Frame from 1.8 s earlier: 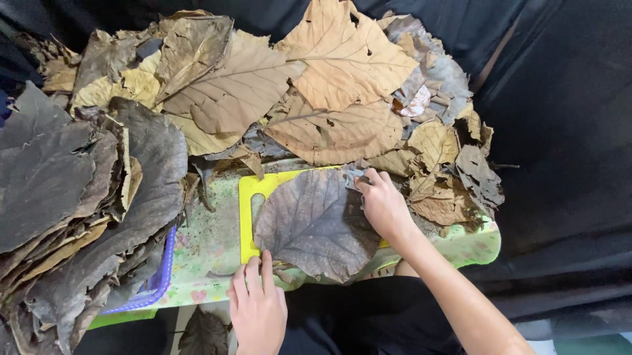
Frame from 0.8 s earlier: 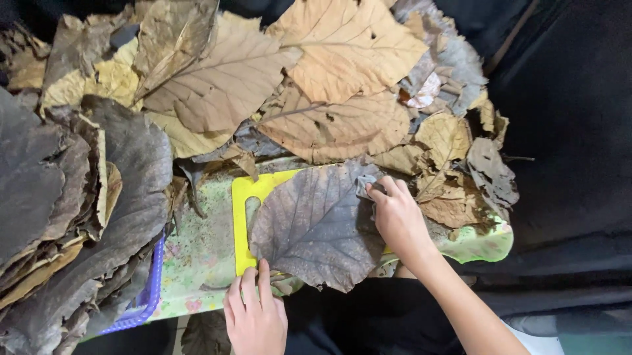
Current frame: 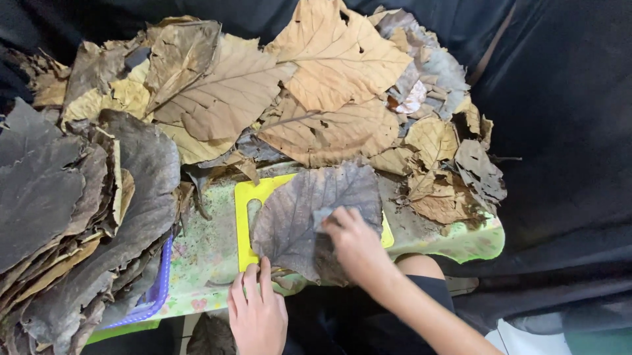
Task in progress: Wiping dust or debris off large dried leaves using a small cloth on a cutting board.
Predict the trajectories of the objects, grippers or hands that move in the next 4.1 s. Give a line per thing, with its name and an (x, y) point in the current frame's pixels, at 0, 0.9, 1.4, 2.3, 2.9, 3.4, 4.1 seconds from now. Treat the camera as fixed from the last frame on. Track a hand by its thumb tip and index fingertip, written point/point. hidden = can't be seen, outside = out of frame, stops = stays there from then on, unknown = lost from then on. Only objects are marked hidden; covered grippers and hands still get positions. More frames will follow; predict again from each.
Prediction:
small grey cloth: (323, 218) (332, 216) (356, 182) (258, 219) (268, 251) (271, 207) (287, 238)
right hand: (338, 240)/(325, 220) (351, 233)/(334, 214) (368, 205)/(359, 186) (275, 236)/(263, 221) (291, 268)/(272, 251) (288, 222)/(275, 211) (307, 257)/(292, 246)

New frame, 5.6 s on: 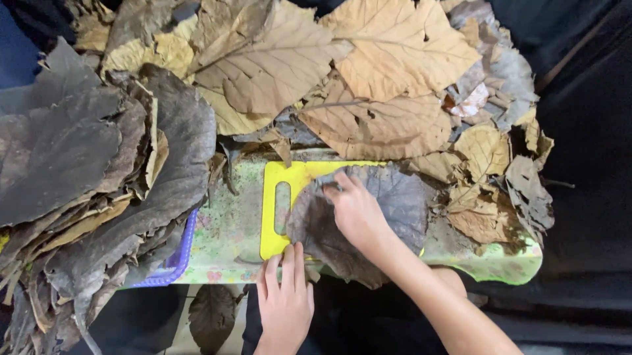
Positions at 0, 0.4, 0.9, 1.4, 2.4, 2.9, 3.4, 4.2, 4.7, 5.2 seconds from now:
small grey cloth: (327, 184) (328, 173) (342, 216) (343, 171) (341, 164) (343, 232) (364, 176) (373, 182) (371, 196) (391, 169)
large grey-brown oval dried leaf: (358, 222) (360, 225) (361, 228) (356, 232) (353, 220) (358, 232) (353, 236) (351, 233) stops
left hand: (307, 284)/(298, 245) (300, 280)/(298, 246) (293, 288)/(300, 257) (293, 291)/(297, 258) (292, 283)/(297, 253) (286, 287)/(292, 263) (285, 288)/(292, 259) (290, 278)/(294, 259) (285, 286)/(292, 259) (289, 278)/(294, 257)
right hand: (338, 201)/(327, 191) (342, 190)/(329, 180) (359, 236)/(347, 220) (355, 188)/(345, 176) (354, 180)/(343, 170) (359, 253)/(346, 235) (375, 194)/(364, 179) (387, 198)/(377, 183) (377, 209)/(372, 193) (403, 187)/(395, 173)

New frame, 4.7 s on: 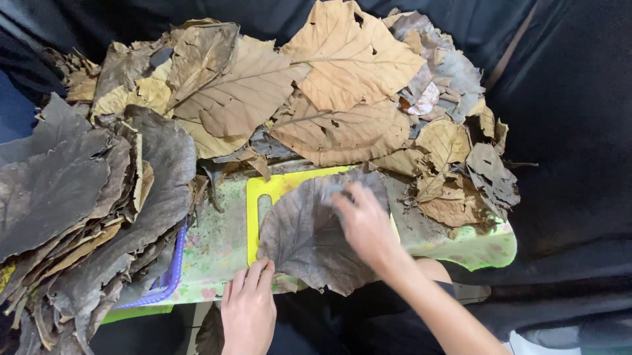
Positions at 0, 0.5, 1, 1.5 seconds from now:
small grey cloth: (332, 195) (355, 172) (347, 191) (354, 181)
right hand: (339, 206)/(333, 193) (367, 187)/(359, 175) (354, 203)/(344, 190) (366, 199)/(356, 187)

